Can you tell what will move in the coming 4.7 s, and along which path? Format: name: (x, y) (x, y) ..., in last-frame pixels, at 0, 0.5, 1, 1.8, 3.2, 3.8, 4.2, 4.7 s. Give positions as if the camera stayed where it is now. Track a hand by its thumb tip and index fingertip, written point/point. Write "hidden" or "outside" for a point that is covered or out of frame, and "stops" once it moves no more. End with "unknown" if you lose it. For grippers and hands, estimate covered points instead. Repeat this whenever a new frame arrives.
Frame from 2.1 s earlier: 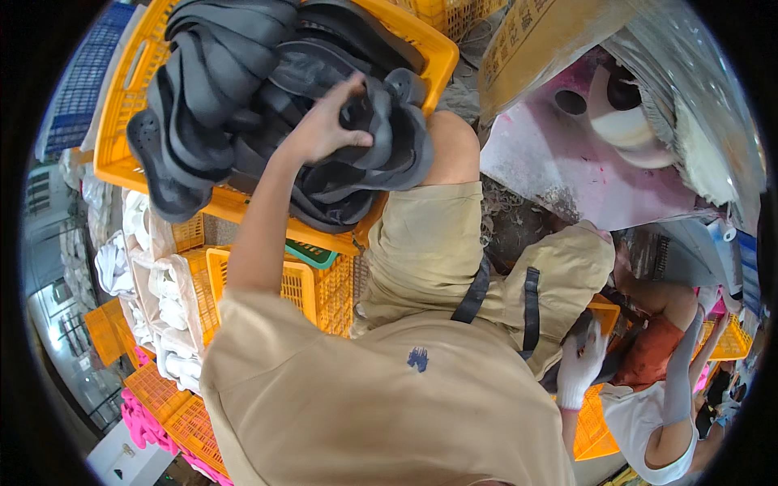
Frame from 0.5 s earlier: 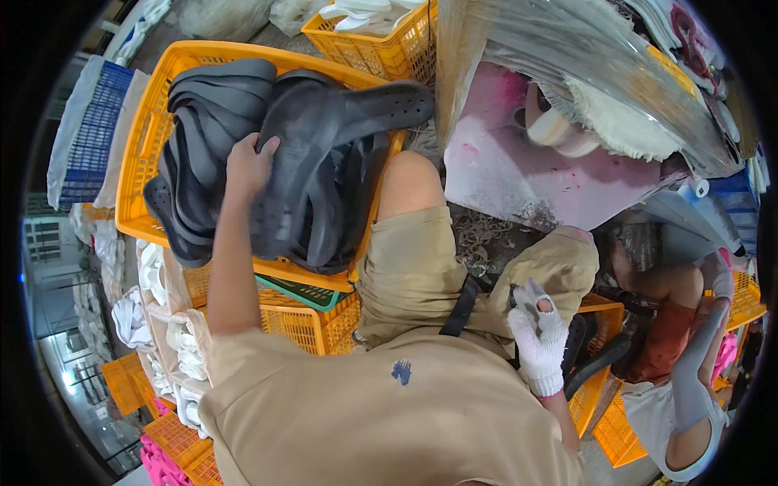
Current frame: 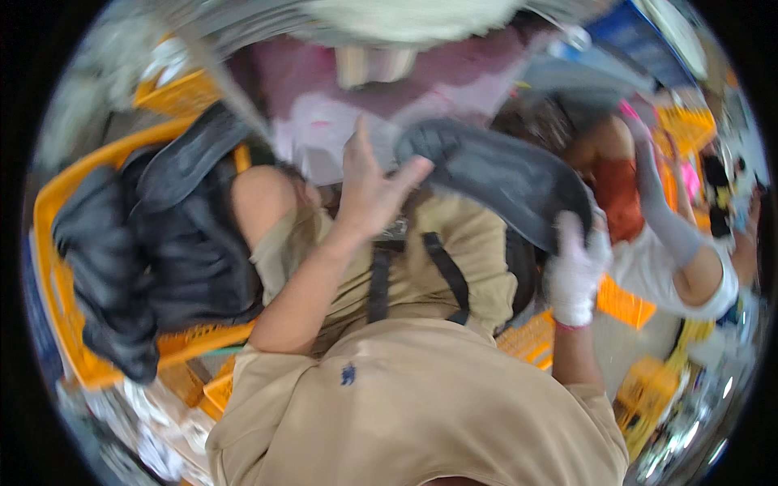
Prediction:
dark gray shoe sole: (498, 176) (434, 79) (471, 97) (426, 137) (384, 118) (539, 246) hidden hidden
dark gray shoe sole: (194, 156) (194, 156) (194, 156) (194, 156) (194, 156) (182, 157) (115, 207) (496, 116)
left hand: (427, 153)/(393, 123) (396, 61)/(397, 62) (444, 78)/(449, 83) (390, 102)/(432, 108) (351, 96)/(392, 98) (221, 132)/(199, 110) (115, 200)/(111, 198) (446, 81)/(454, 83)
right hand: (557, 217)/(563, 195) (474, 100)/(479, 76) (474, 120)/(508, 81) (450, 195)/(431, 176) (355, 156)/(372, 125) (533, 275)/(542, 249) (478, 244)/(492, 198) (523, 174)/(526, 140)

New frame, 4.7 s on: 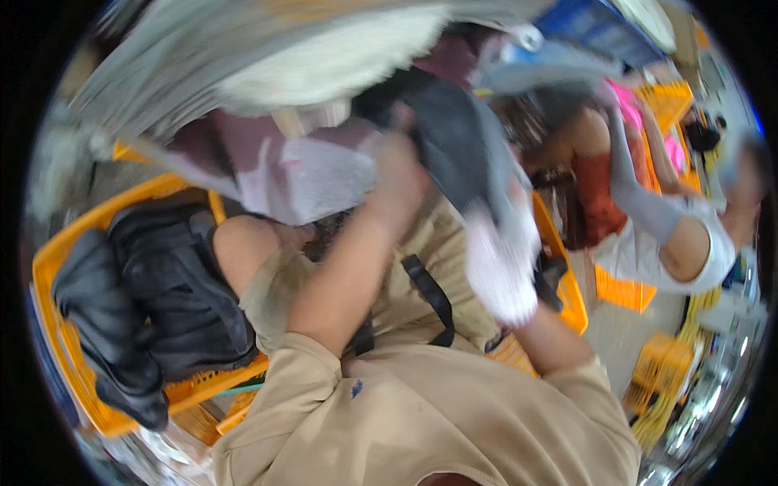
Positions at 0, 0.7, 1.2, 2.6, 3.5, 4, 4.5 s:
dark gray shoe sole: (450, 140) (420, 97) (410, 128) (340, 165) (520, 265) hidden hidden
dark gray shoe sole: hidden hidden hidden hidden (225, 296) (372, 199) (368, 116)
left hand: (402, 104)/(412, 104) (389, 78)/(386, 73) (399, 107)/(383, 115) (307, 121)/(352, 118) (203, 253)/(163, 279) (327, 200)/(333, 183) (331, 112)/(305, 101)
right hand: (485, 198)/(486, 159) (431, 133)/(469, 82) (394, 197)/(410, 122) (344, 207)/(356, 184) (533, 290)/(541, 259) (454, 245)/(449, 224) (402, 101)/(404, 101)

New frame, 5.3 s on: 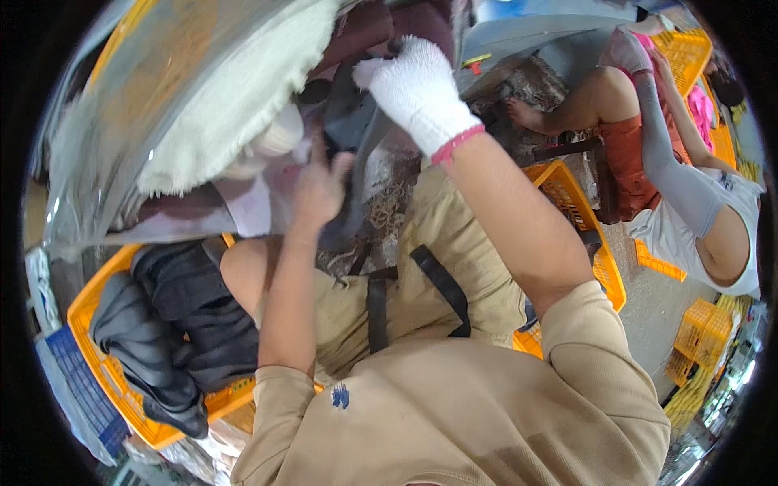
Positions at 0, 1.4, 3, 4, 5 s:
dark gray shoe sole: (350, 140) (373, 200) hidden (578, 278) hidden
dark gray shoe sole: (225, 290) (225, 290) (318, 258) (295, 91) (346, 165)
left hand: (351, 143)/(320, 125) (301, 145)/(355, 132) (302, 246)/(324, 225) (311, 108)/(312, 104) (278, 137)/(335, 113)
right hand: (359, 72)/(382, 59) (326, 270)/(342, 223) (436, 254)/(435, 218) (394, 176)/(451, 103) (332, 202)/(328, 176)

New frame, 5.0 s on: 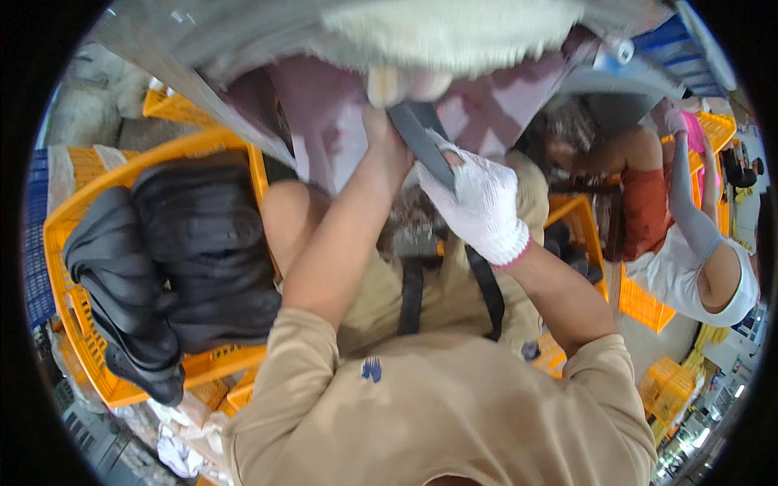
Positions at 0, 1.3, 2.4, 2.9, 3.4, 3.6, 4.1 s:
dark gray shoe sole: (423, 140) (444, 195) hidden hidden hidden hidden hidden
dark gray shoe sole: hidden hidden (498, 185) (432, 115) (447, 74) (455, 160) (435, 178)
left hand: (361, 91)/(422, 89) (387, 99)/(425, 103) (455, 148)/(453, 150) (409, 140)/(385, 103) (413, 92)/(418, 69) (446, 128)/(426, 120) (377, 104)/(434, 110)
right hand: (419, 167)/(425, 141) (397, 176)/(404, 154) (559, 246)/(565, 221) (485, 70)/(481, 65) (485, 89)/(498, 73) (475, 78)/(488, 68) (446, 236)/(440, 205)

